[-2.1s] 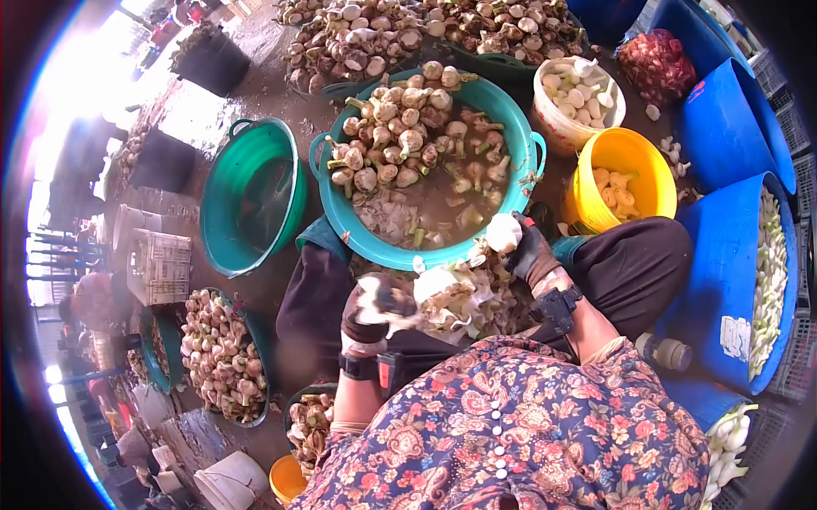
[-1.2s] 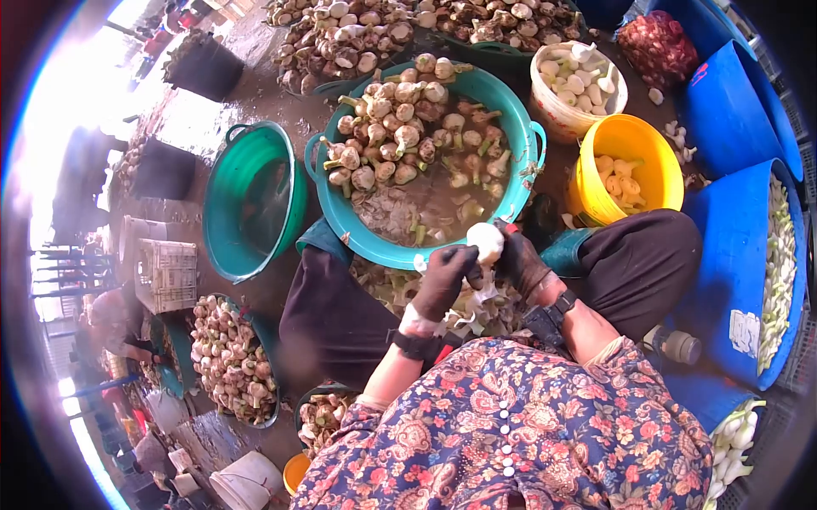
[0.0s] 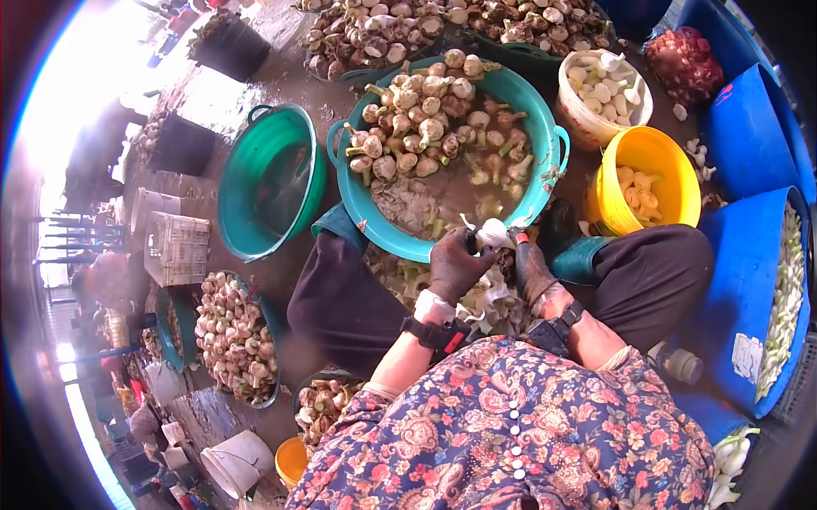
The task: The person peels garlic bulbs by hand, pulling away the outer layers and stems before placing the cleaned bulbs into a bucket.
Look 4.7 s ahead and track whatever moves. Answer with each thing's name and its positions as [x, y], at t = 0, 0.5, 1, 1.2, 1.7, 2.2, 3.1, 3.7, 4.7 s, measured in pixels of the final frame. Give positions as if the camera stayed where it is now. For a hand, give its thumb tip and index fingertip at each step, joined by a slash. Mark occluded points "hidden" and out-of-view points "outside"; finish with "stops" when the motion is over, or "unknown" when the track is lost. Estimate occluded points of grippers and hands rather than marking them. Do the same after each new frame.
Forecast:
garlic bulb: [493, 233] [482, 235] [493, 225] [500, 222] [496, 231] [505, 214] hidden hidden hidden
garlic bulb: hidden hidden hidden hidden hidden hidden [504, 212] [475, 249] [488, 263]
small knife: [517, 236] [513, 244] [517, 236] [519, 234] [523, 227] [529, 219] [528, 211] hidden hidden
left hand: [488, 249]/[478, 240] [474, 249]/[466, 238] [436, 268]/[440, 259] [455, 260]/[452, 251] [441, 203]/[447, 201] [496, 210]/[491, 218] [514, 227]/[503, 210] [487, 265]/[466, 240] [479, 275]/[477, 270]
right hand: [512, 228]/[501, 245] [504, 235]/[490, 240] [520, 223]/[497, 230] [516, 221]/[512, 241] [519, 217]/[504, 226] [523, 208]/[516, 220] [521, 202]/[528, 218] [494, 235]/[486, 249] [481, 272]/[489, 263]

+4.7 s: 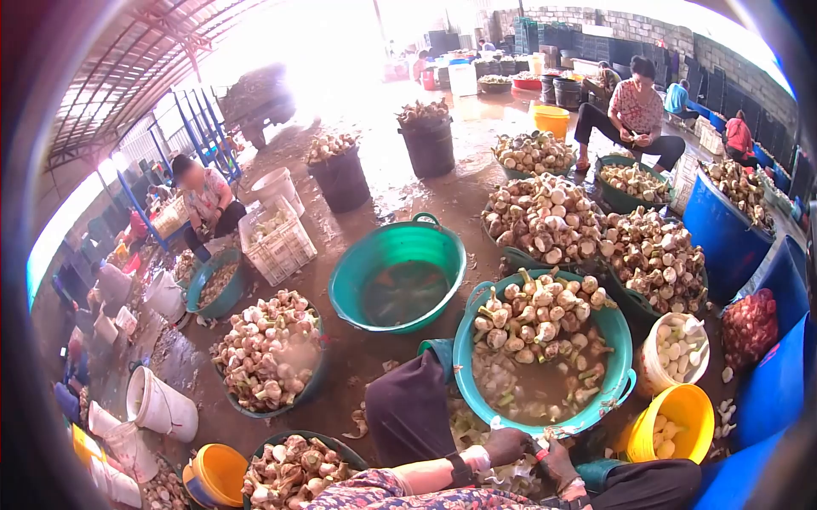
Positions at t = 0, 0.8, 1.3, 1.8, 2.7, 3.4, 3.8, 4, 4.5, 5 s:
garlic bulb: [539, 444] [535, 441] [528, 451] [545, 442] [543, 442] [534, 447] [560, 432] [557, 435] [553, 447] [561, 435]
small knife: hidden hidden [545, 447] [566, 442] [549, 451] [545, 456] [576, 444] [574, 443] [565, 441] [578, 440]
left hand: [529, 448]/[527, 445] [536, 455]/[537, 425] [524, 467]/[532, 440] [537, 444]/[532, 410] [536, 448]/[537, 439] [524, 436]/[528, 437] [528, 440]/[530, 425] [543, 443]/[543, 420] [538, 452]/[540, 450] [528, 441]/[533, 423]
right hand: [532, 447]/[538, 444] [551, 431]/[539, 432] [539, 443]/[536, 448] [557, 434]/[540, 435] [545, 443]/[542, 432] [541, 448]/[540, 437] [566, 438]/[562, 428] [568, 436]/[561, 429] [565, 433]/[557, 435] [580, 432]/[572, 434]

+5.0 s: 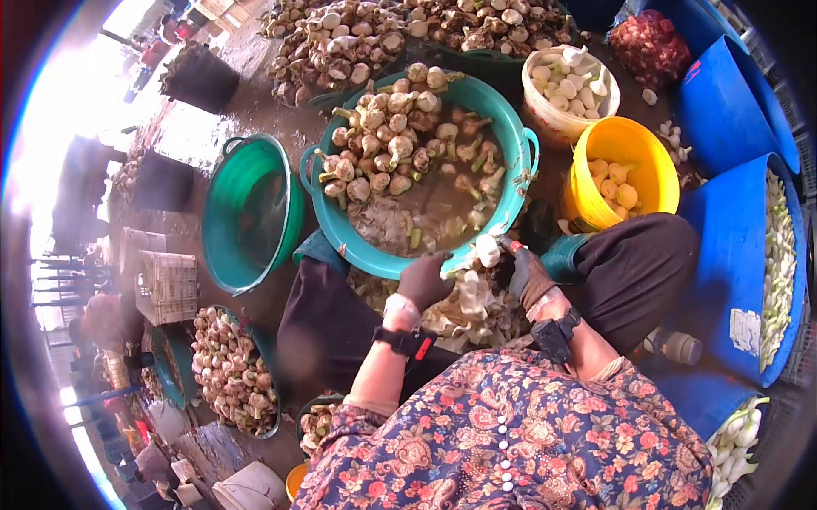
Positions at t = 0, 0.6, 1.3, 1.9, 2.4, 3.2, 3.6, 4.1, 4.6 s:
garlic bulb: hidden [471, 201] [466, 250] [468, 268] [470, 271] [503, 243] [468, 265] [477, 261] [494, 247]
small knife: [509, 244] [519, 211] [499, 241] [487, 258] [485, 290] [521, 230] [490, 258] [494, 248] [514, 231]
left hand: [455, 278]/[448, 255] [481, 207]/[478, 197] [481, 261]/[475, 246] [472, 282]/[468, 262] [459, 276]/[462, 271] [450, 313]/[452, 297] [468, 270]/[473, 266] [461, 291]/[454, 276] [468, 297]/[468, 294]
right hand: [505, 233]/[498, 241] [532, 186]/[515, 203] [487, 231]/[486, 246] [478, 255]/[482, 266] [469, 293]/[463, 259] [515, 223]/[509, 233] [476, 250]/[477, 256] [485, 240]/[489, 249] [507, 222]/[502, 236]

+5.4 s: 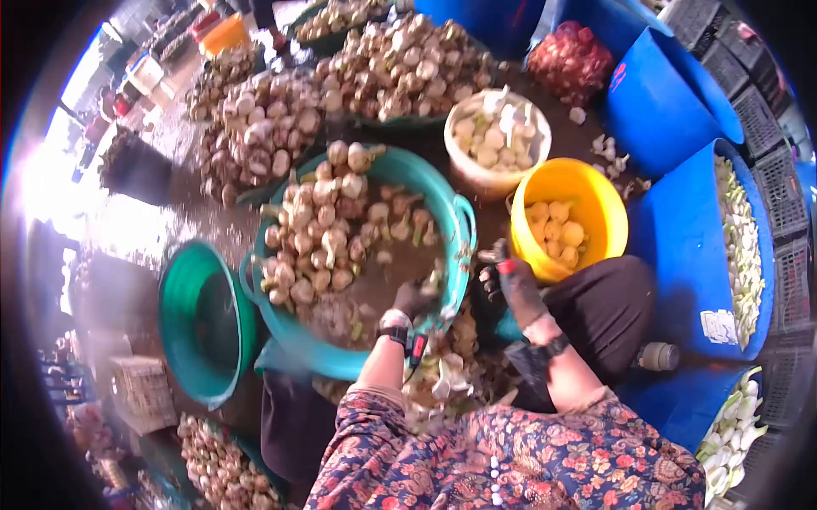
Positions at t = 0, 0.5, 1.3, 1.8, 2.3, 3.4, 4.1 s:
garlic bulb: [430, 283] [423, 347] [417, 377] [422, 375] [434, 347] hidden hidden
garlic bulb: hidden hidden hidden hidden hidden [418, 250] [438, 273]
small knife: [498, 259] [443, 326] [446, 373] [450, 349] [463, 325] [467, 294] [465, 298]
left hand: [439, 294]/[428, 275] [442, 350]/[418, 320] [406, 362]/[408, 352] [394, 379]/[406, 371] [427, 382]/[403, 362] [416, 264]/[416, 264] [441, 261]/[442, 265]
right hand: [498, 246]/[484, 263] [432, 322]/[444, 327] [428, 378]/[419, 355] [439, 346]/[430, 339] [450, 317]/[446, 330] [475, 272]/[457, 287] [470, 275]/[456, 288]

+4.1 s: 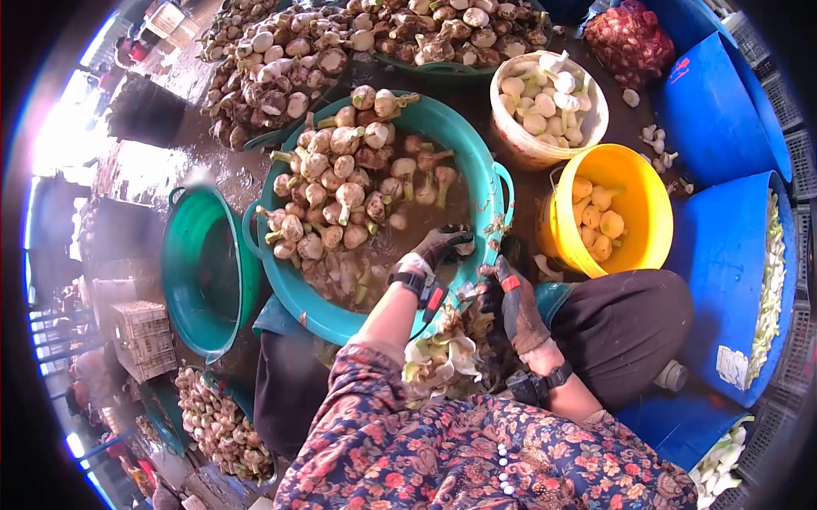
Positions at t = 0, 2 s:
garlic bulb: [463, 245] [463, 381]
small knife: [492, 284] [490, 410]
left hand: [468, 232]/[469, 236] [450, 378]/[452, 361]
right hand: [502, 261]/[483, 270] [469, 413]/[460, 374]

